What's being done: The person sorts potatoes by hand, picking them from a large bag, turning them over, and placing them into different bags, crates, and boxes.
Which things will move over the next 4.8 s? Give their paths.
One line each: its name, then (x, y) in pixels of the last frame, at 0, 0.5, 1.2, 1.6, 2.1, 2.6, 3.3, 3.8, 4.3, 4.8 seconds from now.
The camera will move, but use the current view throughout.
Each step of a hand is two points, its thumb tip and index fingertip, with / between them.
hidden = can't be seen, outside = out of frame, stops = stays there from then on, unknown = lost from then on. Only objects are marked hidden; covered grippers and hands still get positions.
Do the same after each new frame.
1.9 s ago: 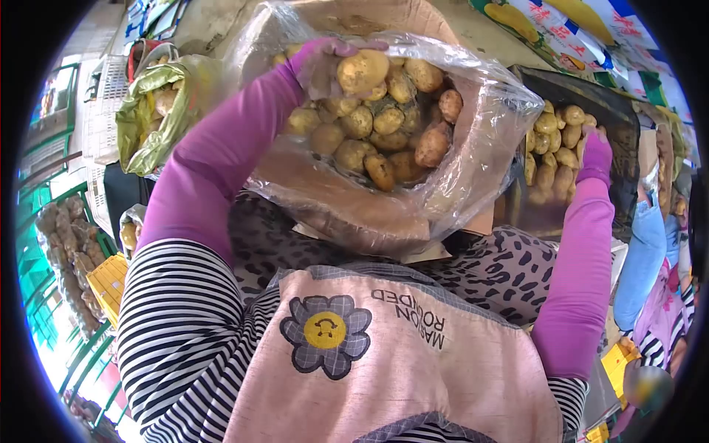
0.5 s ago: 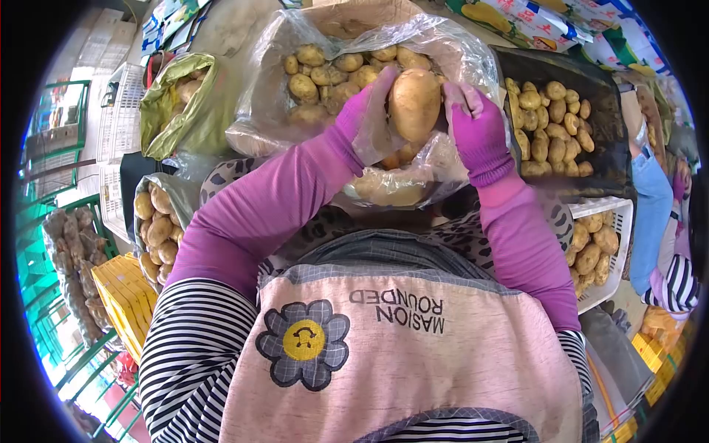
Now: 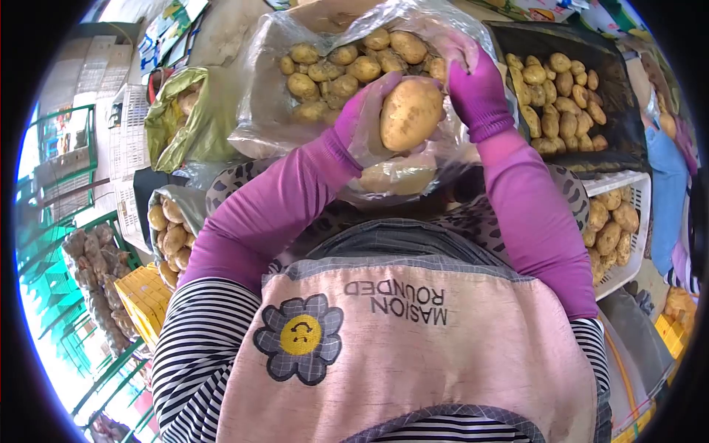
smooth oval potato: (410, 114) (160, 174) (174, 129) (187, 97) hidden hidden hidden hidden hidden hidden
large muddy potato: (429, 105) (429, 105) (429, 105) (429, 105) (429, 105) (429, 105) (429, 111) (412, 85) (414, 89) (643, 201)
left hand: (413, 109)/(420, 80) (130, 175)/(154, 146) (157, 201)/(148, 186) (163, 98)/(176, 64) (365, 52)/(376, 32) (346, 68)/(345, 65) (437, 92)/(440, 89) (388, 93)/(400, 86) (374, 58)/(376, 48) (343, 81)/(338, 73)
right hand: (452, 49)/(449, 33) (449, 56)/(442, 39) (448, 71)/(441, 54) (332, 116)/(333, 52) unknown

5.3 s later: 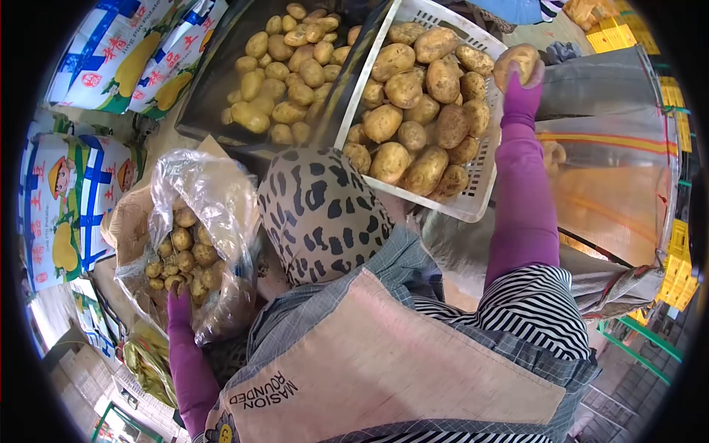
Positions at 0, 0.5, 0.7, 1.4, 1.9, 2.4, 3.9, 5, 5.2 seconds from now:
large muddy potato: (516, 66) (464, 58) hidden hidden hidden hidden hidden hidden hidden
large knobbly potato: hidden hidden hidden hidden hidden (174, 282) (374, 151) hidden hidden
left hand: (185, 288)/(176, 280) (191, 303)/(182, 294) (194, 294)/(184, 284) (186, 235)/(177, 229) (186, 266)/(174, 249) (160, 285)/(168, 265) (178, 284)/(175, 278) (210, 247)/(197, 248) (207, 250)/(196, 245)
right hand: (516, 64)/(539, 58) (469, 52)/(476, 50) (459, 55)/(468, 53) (150, 136)/(153, 120) (159, 219)/(156, 208) (173, 248)/(165, 229) (380, 119)/(384, 100) (168, 325)/(158, 311) (173, 323)/(166, 310)

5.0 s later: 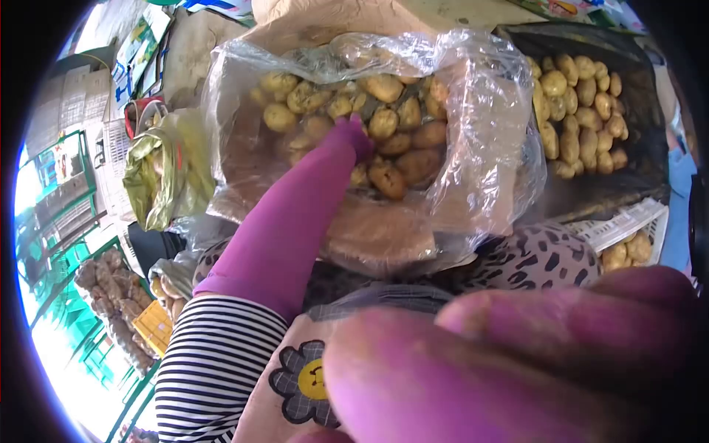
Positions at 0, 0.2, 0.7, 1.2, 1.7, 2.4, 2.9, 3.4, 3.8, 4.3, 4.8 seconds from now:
large oblong speckled potato: hidden hidden hidden (336, 226) (382, 213) (385, 236) (649, 314) (604, 246) hidden hidden hidden
oval dirt-streaked potato: hidden hidden hidden hidden hidden hidden hidden hidden (366, 184) (354, 169) (347, 168)
left hand: (371, 138)/(352, 119) (377, 146)/(359, 118) (341, 168)/(356, 143) (299, 253)/(317, 163) (353, 180)/(355, 140) (330, 174)/(330, 143) (342, 154)/(344, 128) (344, 167)/(344, 147) (312, 134)/(312, 124) (365, 163)/(364, 151) (346, 171)/(357, 157)
right hand: (403, 338)/(379, 282) (402, 330)/(382, 278) (369, 365)/(355, 316) (410, 247)/(393, 187) (381, 245)/(407, 159) (443, 216)/(372, 203) (652, 344)/(660, 300) (627, 238)/(633, 233) (615, 227)/(622, 221) (609, 252)/(619, 156) (502, 175)/(501, 124)

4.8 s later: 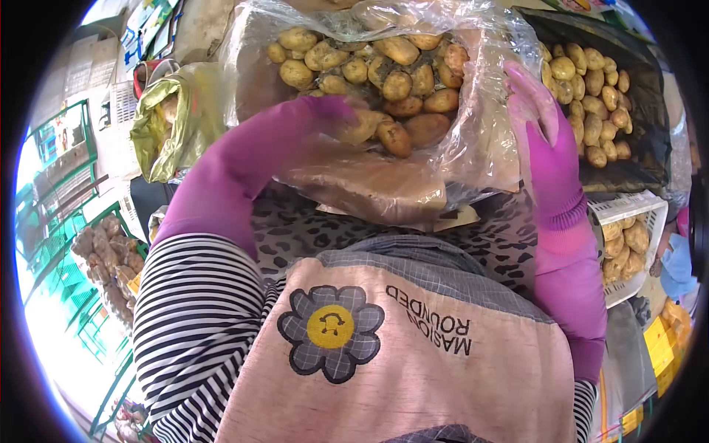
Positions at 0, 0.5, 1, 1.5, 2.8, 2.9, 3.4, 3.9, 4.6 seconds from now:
oval dirt-streaked potato: (359, 124) (396, 100) (398, 116) (398, 122) (396, 106) (399, 114) (391, 116) (380, 120) (398, 117)
left hand: (360, 122)/(370, 113) (342, 122)/(370, 75) (338, 104)/(366, 79) (390, 150)/(386, 84) (387, 156)/(367, 96) (389, 145)/(371, 91) (343, 143)/(376, 108) (333, 135)/(379, 118) (370, 160)/(380, 83)
right hand: (513, 110)/(512, 69) (423, 109)/(421, 82) (443, 108)/(396, 118) (418, 115)/(414, 97) (408, 118)/(423, 75) (418, 114)/(426, 71) (437, 90)/(419, 81) (428, 102)/(403, 93) (428, 125)/(405, 90)

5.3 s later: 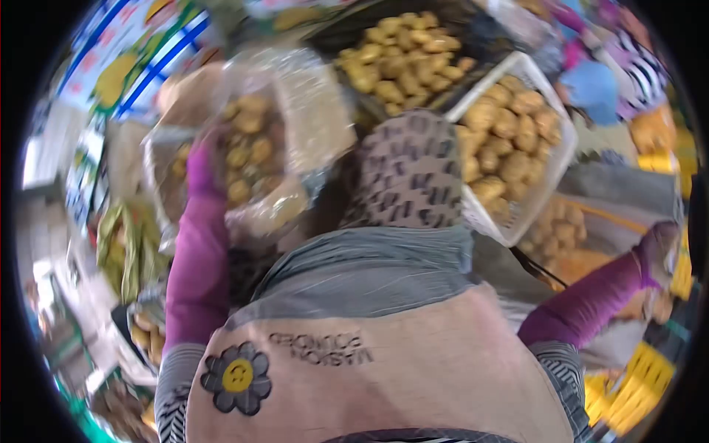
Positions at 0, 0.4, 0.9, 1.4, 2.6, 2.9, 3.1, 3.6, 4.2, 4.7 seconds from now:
roundish yellow potato: hidden hidden (267, 148) (230, 133) (232, 165) (228, 141) (222, 146) (229, 141) hidden hidden
left hand: (224, 139)/(227, 128) (207, 133)/(215, 132) (274, 149)/(259, 145) (209, 137)/(219, 118) (210, 155)/(219, 144) (208, 146)/(214, 136) (205, 153)/(201, 130) (223, 128)/(223, 122) (287, 172)/(287, 166) (275, 164)/(275, 156)
right hand: (680, 243)/(681, 217) (313, 27)/(288, 18) (285, 43)/(277, 49) (236, 148)/(233, 116) (231, 188)/(218, 144) (230, 120)/(220, 146) (239, 120)/(227, 159) (230, 145)/(238, 128) (294, 44)/(275, 57) (287, 61)/(277, 66)

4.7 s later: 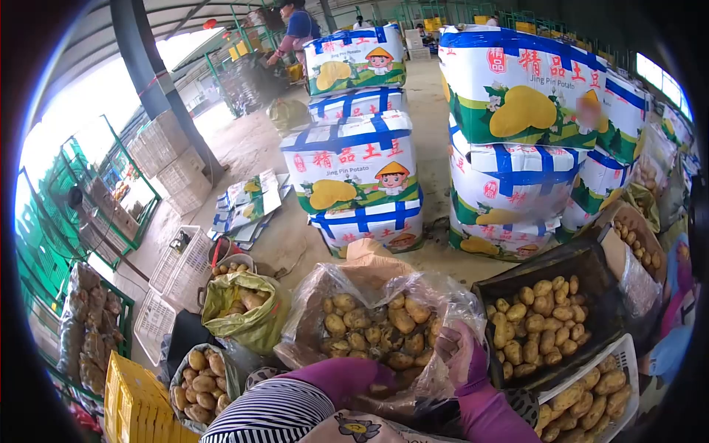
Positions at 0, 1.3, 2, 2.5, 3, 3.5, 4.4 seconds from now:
large tan potato: hidden (394, 378) (401, 347) (397, 354) (397, 358) (520, 340) hidden
left hand: (404, 371)/(406, 363) (395, 358)/(414, 363) (388, 356)/(390, 332) (384, 358)/(388, 332) (392, 369)/(390, 338) (383, 333)/(382, 312) (394, 379)/(387, 371)
right hand: (467, 329)/(458, 322) (409, 348)/(412, 329) (425, 338)/(409, 328) (419, 344)/(401, 340) (417, 348)/(400, 343) (541, 327)/(543, 319) (455, 320)/(455, 321)

